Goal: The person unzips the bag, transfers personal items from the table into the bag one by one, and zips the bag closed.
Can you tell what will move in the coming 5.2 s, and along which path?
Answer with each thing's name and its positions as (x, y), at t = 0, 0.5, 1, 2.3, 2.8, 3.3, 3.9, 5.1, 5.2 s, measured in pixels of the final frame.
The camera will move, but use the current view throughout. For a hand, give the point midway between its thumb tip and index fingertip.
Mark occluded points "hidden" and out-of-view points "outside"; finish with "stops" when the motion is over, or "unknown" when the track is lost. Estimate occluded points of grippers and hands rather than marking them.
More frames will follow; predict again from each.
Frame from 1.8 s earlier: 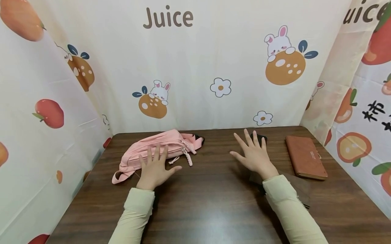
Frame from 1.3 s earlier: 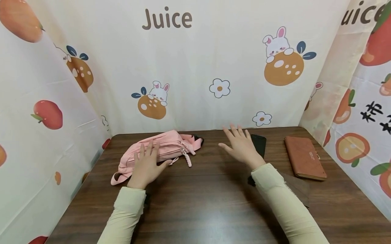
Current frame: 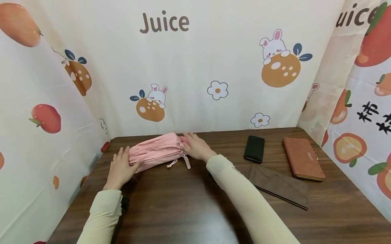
pink waist bag: (156, 150) (155, 151) (158, 151) (177, 154) (182, 156) (187, 158) (191, 160) (198, 165) (198, 164)
left hand: (134, 154) (133, 157) (135, 159) (151, 162) (156, 162) (160, 164) (164, 166) (173, 173) (172, 173)
right hand: (181, 140) (181, 147) (182, 150) (204, 156) (211, 158) (216, 161) (223, 164) (232, 167) (231, 167)

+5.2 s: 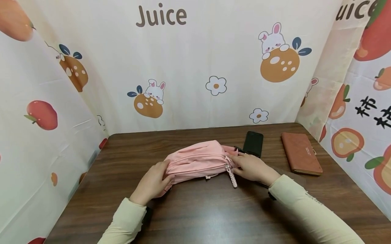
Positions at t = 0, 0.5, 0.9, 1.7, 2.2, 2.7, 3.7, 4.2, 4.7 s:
left hand: (171, 169) (179, 164) (201, 174) (214, 186) (213, 186) (212, 188) (213, 184) (216, 178) (215, 178)
right hand: (230, 163) (227, 155) (225, 156) (223, 159) (223, 160) (224, 165) (224, 166) (227, 167) (229, 167)

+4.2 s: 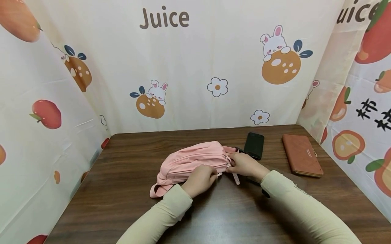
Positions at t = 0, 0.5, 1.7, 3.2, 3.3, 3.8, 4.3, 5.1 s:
left hand: (217, 179) (216, 178) (206, 181) (188, 186) (187, 187) (179, 187) (167, 191) (160, 194)

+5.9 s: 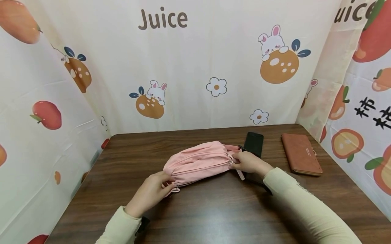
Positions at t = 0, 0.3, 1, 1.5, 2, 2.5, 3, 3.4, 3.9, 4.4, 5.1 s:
left hand: (175, 186) (188, 179) (202, 179) (199, 179) (197, 176) (196, 174) stops
right hand: (234, 167) (234, 167) (233, 167) (233, 167) (233, 167) (233, 166) (230, 163) (233, 156) (257, 140) (286, 134) (302, 150)

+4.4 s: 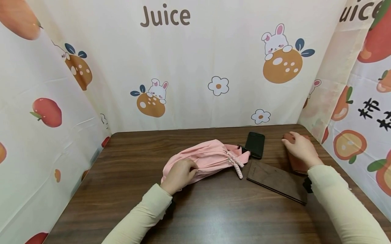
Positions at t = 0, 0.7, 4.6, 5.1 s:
right hand: (288, 135) (304, 151) unknown

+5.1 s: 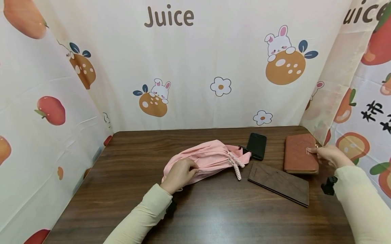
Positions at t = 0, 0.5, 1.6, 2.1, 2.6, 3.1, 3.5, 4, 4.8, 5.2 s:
reddish-brown quilted wallet: hidden hidden (258, 162) (244, 178) (238, 193) (231, 203) (224, 199) (219, 197) (215, 181) (215, 177)

